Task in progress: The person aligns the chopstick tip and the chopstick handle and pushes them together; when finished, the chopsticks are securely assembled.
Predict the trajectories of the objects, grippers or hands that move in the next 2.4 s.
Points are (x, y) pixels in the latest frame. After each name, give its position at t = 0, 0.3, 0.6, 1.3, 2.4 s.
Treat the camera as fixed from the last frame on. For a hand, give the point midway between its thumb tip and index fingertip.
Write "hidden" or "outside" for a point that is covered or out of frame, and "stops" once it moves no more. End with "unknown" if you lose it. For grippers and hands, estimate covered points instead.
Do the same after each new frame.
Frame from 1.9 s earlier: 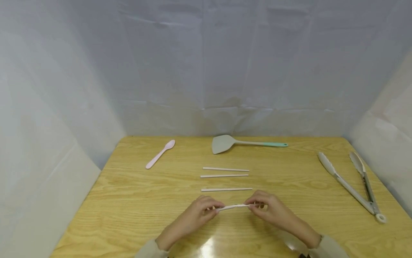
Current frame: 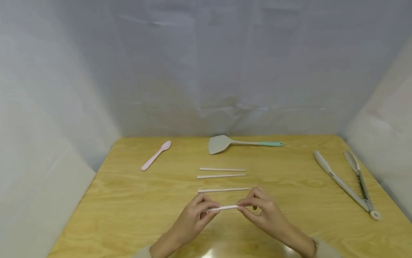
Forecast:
pale pink two-piece chopstick: (227, 207) (228, 205) (227, 201) (224, 201) (226, 196)
left hand: (214, 208) (213, 206) (210, 203) (203, 204) (201, 199)
right hand: (231, 205) (233, 201) (235, 198) (238, 196) (240, 192)

